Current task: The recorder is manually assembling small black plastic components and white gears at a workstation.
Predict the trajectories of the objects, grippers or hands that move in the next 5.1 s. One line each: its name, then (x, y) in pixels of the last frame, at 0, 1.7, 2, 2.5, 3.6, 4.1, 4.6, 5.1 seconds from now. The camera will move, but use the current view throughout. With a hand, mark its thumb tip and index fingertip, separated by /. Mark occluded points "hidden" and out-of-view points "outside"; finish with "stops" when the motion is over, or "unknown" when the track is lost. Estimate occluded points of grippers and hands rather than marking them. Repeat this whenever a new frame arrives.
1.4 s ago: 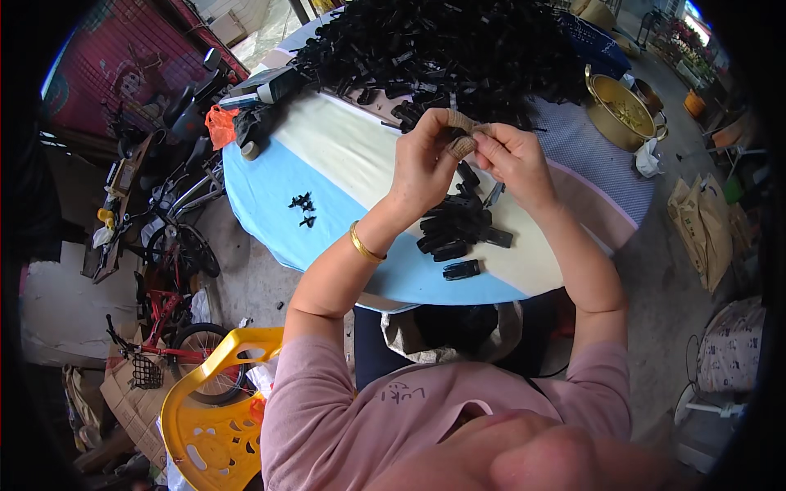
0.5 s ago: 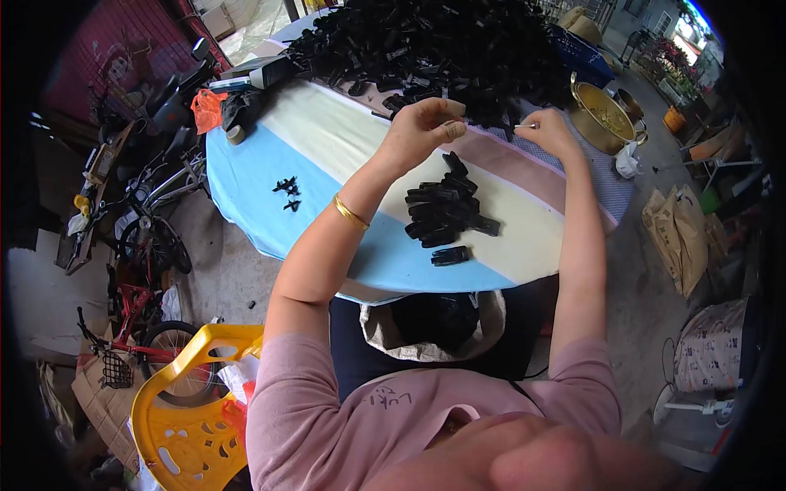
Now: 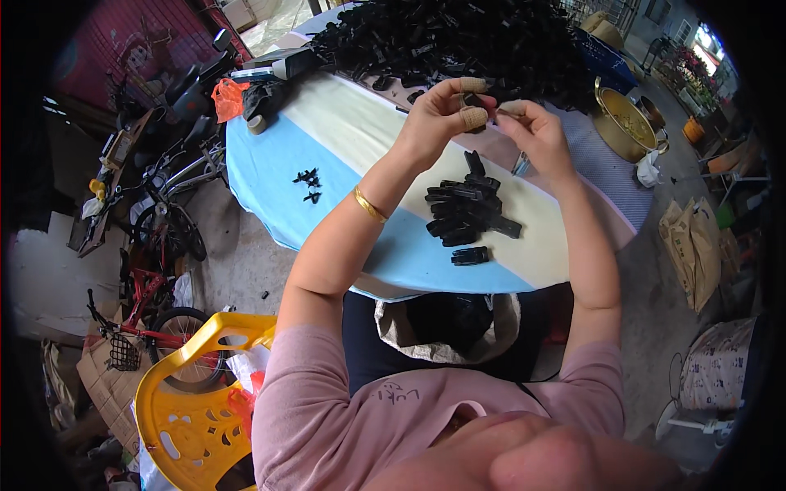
metal tweezers: (519, 162) (525, 158) (512, 168) (511, 179) (519, 123) (505, 128) (507, 165) (511, 173)
black plastic housing: (474, 103) (497, 122) (488, 113) (488, 121) (482, 176) stops
black plastic housing: hidden hidden hidden hidden (522, 133) (484, 112) (476, 110) (478, 116)
left hand: (483, 115)/(487, 87) (490, 128)/(490, 124) (487, 122)/(484, 109) (491, 128)/(490, 109) (490, 147)/(488, 128) (495, 139)/(488, 88) (489, 124)/(486, 100) (496, 132)/(489, 97)
right hand: (504, 120)/(498, 114) (508, 119)/(502, 109) (509, 119)/(501, 117) (501, 124)/(495, 132) (518, 125)/(521, 113) (487, 120)/(483, 118) (497, 118)/(485, 116) (497, 118)/(490, 116)

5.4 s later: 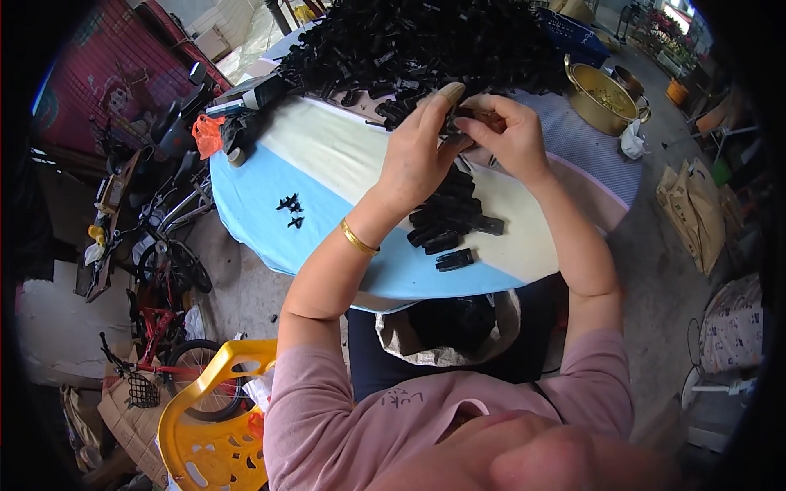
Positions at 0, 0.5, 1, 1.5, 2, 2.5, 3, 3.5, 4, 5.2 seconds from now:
metal tweezers: (489, 157) (484, 173) (485, 161) (493, 171) (475, 132) (498, 160) (494, 151) (483, 163) (481, 170) (486, 169)
black plastic housing: (451, 123) (468, 136) (445, 115) (436, 126) (455, 151) (454, 168) stops
black plastic housing: hidden hidden hidden hidden (472, 135) (465, 130) (460, 119) (447, 111) (439, 122) (444, 114)
left hand: (463, 135)/(458, 85) (459, 150)/(463, 133) (460, 123)/(444, 112) (458, 130)/(448, 112) (461, 168)/(461, 145) (457, 131)/(457, 105) (439, 115)/(459, 108) (453, 119)/(446, 104) (455, 124)/(448, 110) (460, 124)/(452, 100)
right hand: (461, 124)/(464, 106) (487, 122)/(466, 117) (474, 117)/(465, 114) (465, 124)/(459, 130) (477, 141)/(475, 127) (465, 123)/(464, 121) (478, 115)/(473, 99) (470, 117)/(465, 117) (463, 122)/(459, 127) (469, 114)/(460, 117)

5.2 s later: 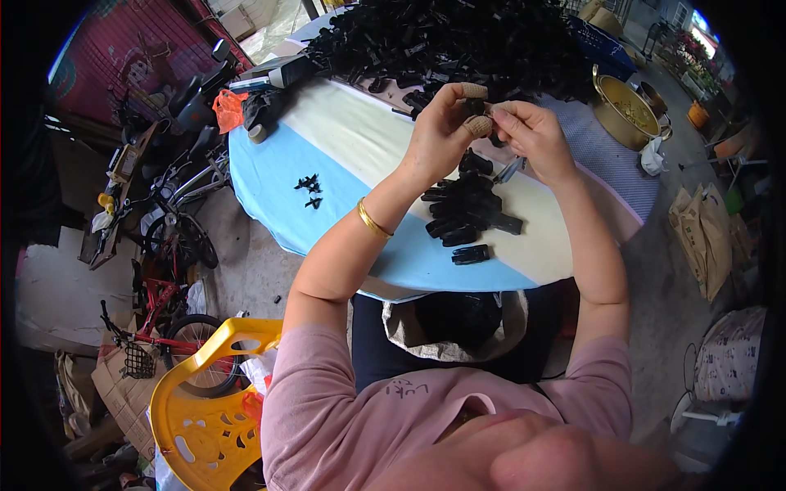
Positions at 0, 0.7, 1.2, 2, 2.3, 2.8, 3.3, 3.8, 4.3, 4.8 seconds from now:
metal tweezers: (510, 168) (529, 155) (523, 156) (514, 158) (510, 167) (515, 171) (521, 158) (516, 164) (508, 168) (509, 174)
black plastic housing: (473, 109) (479, 164) (479, 164) (479, 164) (479, 164) (479, 164) hidden hidden hidden hidden
black plastic housing: (496, 139) (496, 139) (477, 114) (466, 109) (470, 111) (470, 113) (502, 123) (492, 140) (475, 108) (471, 118)
left hand: (488, 121)/(482, 97) (482, 124)/(481, 99) (472, 116)/(461, 103) (482, 125)/(481, 100) (481, 122)/(479, 103) (491, 125)/(479, 99) (481, 160)/(491, 90) (483, 143)/(490, 139) (485, 122)/(478, 105) (485, 126)/(480, 105)
right hand: (498, 113)/(488, 114) (503, 114)/(501, 111) (505, 127)/(503, 109) (494, 115)/(483, 112) (489, 118)/(478, 116) (499, 112)/(488, 111) (519, 118)/(506, 104) (506, 136)/(493, 122) (496, 117)/(489, 117) (494, 118)/(490, 128)

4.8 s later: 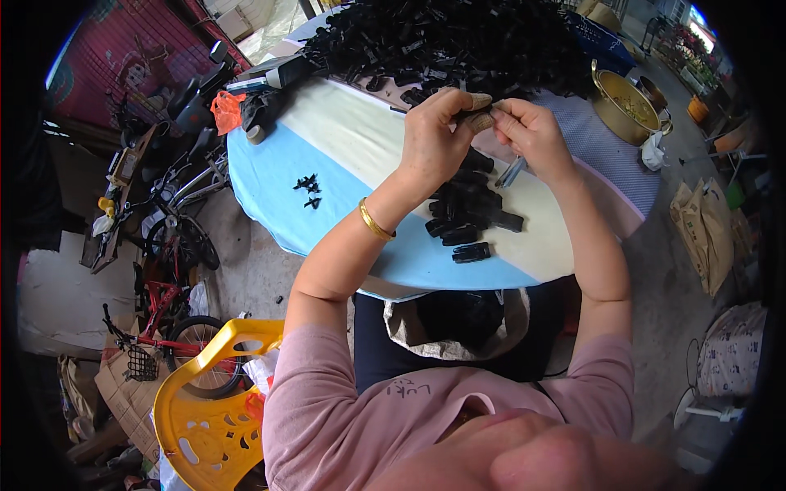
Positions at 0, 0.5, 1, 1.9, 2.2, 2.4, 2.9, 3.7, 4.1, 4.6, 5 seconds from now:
metal tweezers: (510, 171) (509, 119) (507, 164) (503, 170) (512, 169) (496, 116) (505, 166) (516, 160) (527, 157) (513, 111) (545, 121)
black plastic housing: (470, 114) (474, 157) (479, 159) (479, 159) (479, 159) hidden hidden hidden hidden hidden hidden
black plastic housing: hidden hidden (470, 113) (469, 107) (469, 110) (478, 125) (497, 136) (476, 110) (474, 114) (473, 155) (475, 161)
left hand: (485, 122)/(480, 101) (479, 179)/(489, 154) (487, 137)/(480, 73) (486, 119)/(480, 98) (489, 122)/(477, 93) (491, 136)/(482, 84) (493, 142)/(493, 126) (491, 120)/(483, 102) (488, 125)/(478, 108) (486, 188)/(493, 163) (482, 124)/(476, 117)
right hand: (494, 114)/(490, 124) (507, 126)/(514, 111) (490, 118)/(483, 113) (489, 115)/(480, 119) (494, 108)/(487, 110) (486, 118)/(488, 108) (511, 125)/(497, 113) (499, 113)/(493, 115) (505, 108)/(502, 109) (511, 112)/(514, 102) (528, 99)/(535, 102)

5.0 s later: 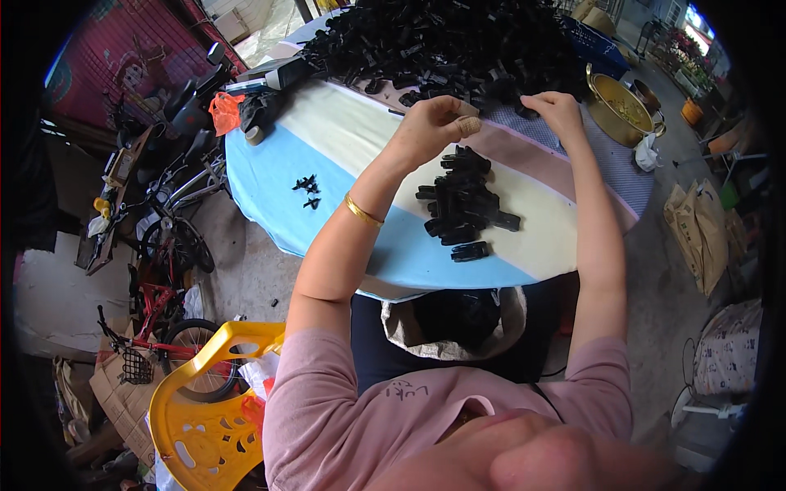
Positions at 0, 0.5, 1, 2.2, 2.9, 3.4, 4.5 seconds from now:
metal tweezers: (540, 123) (529, 96) hidden (509, 178) (517, 148) (512, 166) (530, 158)
black plastic housing: hidden (466, 116) (476, 133) (480, 116) (486, 121) (472, 107) (481, 117)
left hand: (478, 126)/(473, 119) (457, 93)/(459, 89) (456, 121)/(485, 120) (478, 116)/(478, 97) (485, 120)/(489, 93) (485, 119)/(480, 94) (489, 130)/(486, 101)
right hand: (523, 101)/(531, 104) (516, 97)/(517, 74) (493, 141)/(484, 117) (492, 113)/(487, 118) (494, 118)/(502, 106) (500, 105)/(487, 108) (516, 98)/(505, 94)

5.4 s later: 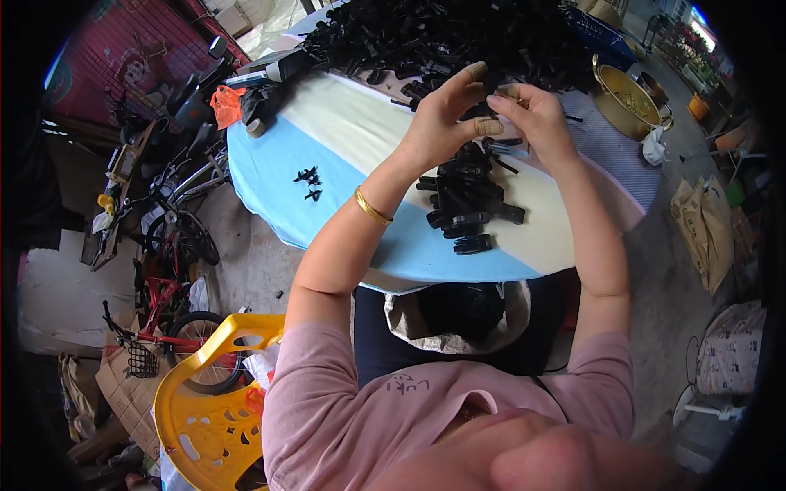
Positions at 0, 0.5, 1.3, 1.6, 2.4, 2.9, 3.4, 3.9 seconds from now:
metal tweezers: (516, 149) (511, 149) (509, 151) (507, 104) (518, 158) (530, 160) (515, 134) (502, 112)
black plastic housing: (484, 98) (476, 89) (475, 96) (464, 93) (474, 96) (481, 109) (478, 150) (463, 149)
black plastic housing: (490, 147) (490, 147) (490, 147) (490, 147) (490, 147) (490, 147) (516, 143) (473, 90)
left hand: (497, 131)/(480, 67) (482, 107)/(473, 71) (478, 98)/(477, 80) (455, 83)/(466, 71) (489, 112)/(481, 87) (494, 121)/(489, 94) (497, 176)/(503, 149) (478, 102)/(475, 81)
right hand: (494, 100)/(491, 94) (499, 100)/(491, 99) (495, 100)/(489, 103) (497, 110)/(499, 98) (496, 105)/(485, 104) (504, 113)/(498, 111) (519, 157)/(512, 144) (500, 124)/(496, 109)

